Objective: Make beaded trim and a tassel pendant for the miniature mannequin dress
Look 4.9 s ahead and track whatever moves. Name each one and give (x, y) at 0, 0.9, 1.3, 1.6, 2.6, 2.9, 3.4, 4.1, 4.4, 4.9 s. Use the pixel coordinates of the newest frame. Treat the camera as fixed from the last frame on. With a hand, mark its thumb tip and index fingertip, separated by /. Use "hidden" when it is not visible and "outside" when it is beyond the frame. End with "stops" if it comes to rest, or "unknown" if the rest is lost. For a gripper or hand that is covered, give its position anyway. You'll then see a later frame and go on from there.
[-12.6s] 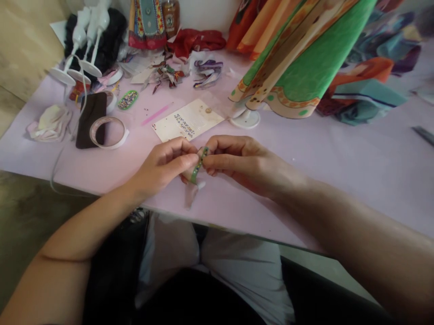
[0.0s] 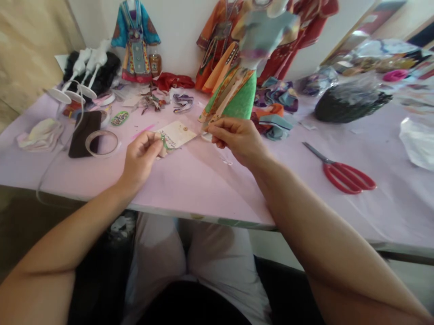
green and cream beaded fabric trim: (164, 143) (154, 136) (151, 134) (149, 132) stops
left hand: (166, 140)/(159, 145) (153, 133)/(150, 139) (151, 131)/(147, 136) (149, 126)/(143, 135) (146, 124)/(143, 133) stops
right hand: (201, 128)/(207, 133) (191, 150)/(189, 153) (192, 151)/(190, 153) (170, 138)/(167, 138) (192, 151)/(192, 153) (194, 153)/(193, 155) (163, 138)/(164, 138) (171, 138)/(173, 142) (179, 152)/(178, 155) (181, 152)/(179, 157)

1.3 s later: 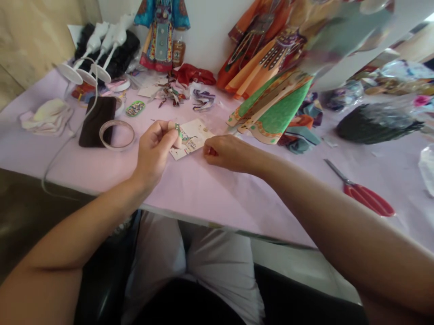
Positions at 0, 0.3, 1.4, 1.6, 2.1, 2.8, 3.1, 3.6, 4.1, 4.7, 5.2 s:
left hand: (178, 129)/(174, 136) (177, 123)/(170, 133) (175, 121)/(171, 132) (176, 120)/(171, 132) (173, 122)/(170, 132) (175, 119)/(170, 132) (176, 120)/(171, 131) (175, 120)/(171, 133) (173, 122)/(171, 133) (177, 118)/(169, 132) (176, 119)/(171, 131)
right hand: (212, 155)/(212, 158) (191, 138)/(188, 138) (212, 155)/(213, 158) (214, 157)/(215, 160) (183, 137)/(186, 138) (193, 139)/(195, 143) (198, 154)/(198, 158) (201, 155)/(200, 161) (185, 138)/(181, 137) (187, 136)/(186, 135) (185, 133)/(179, 136)

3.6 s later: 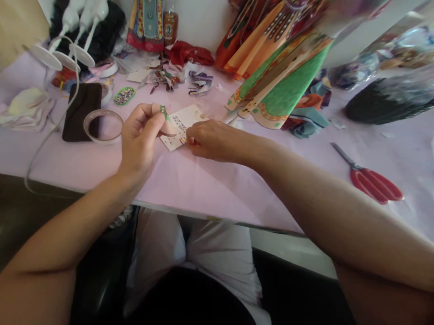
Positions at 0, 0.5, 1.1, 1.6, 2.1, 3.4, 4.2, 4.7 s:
left hand: (165, 105)/(161, 120) (163, 108)/(161, 120) (167, 102)/(159, 119) (166, 103)/(160, 118) (165, 105)/(160, 118) (160, 108)/(154, 115) stops
right hand: (198, 144)/(197, 150) (180, 126)/(175, 126) (182, 124)/(181, 123) (179, 121)/(173, 124) (179, 110)/(185, 114) (173, 115)/(168, 112) (172, 108)/(174, 110) (173, 120)/(172, 116)

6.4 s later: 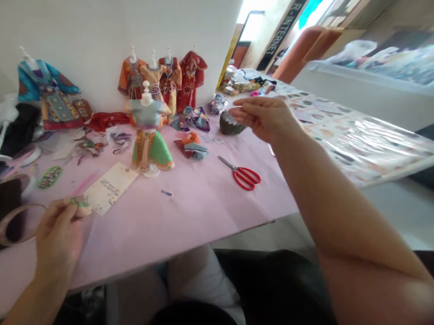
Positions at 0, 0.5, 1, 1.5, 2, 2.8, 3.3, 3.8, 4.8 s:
green and cream beaded fabric trim: (81, 205) (92, 200) (128, 213) (148, 213) (154, 206) (149, 205) (153, 207) (155, 202) (148, 221)
left hand: (81, 200)/(72, 205) (93, 195)/(88, 202) (132, 204)/(130, 209) (156, 201)/(150, 205) (170, 196)/(149, 203) (159, 183)/(149, 203) (171, 190)/(154, 205) (170, 189)/(153, 202) (174, 206)/(151, 213)

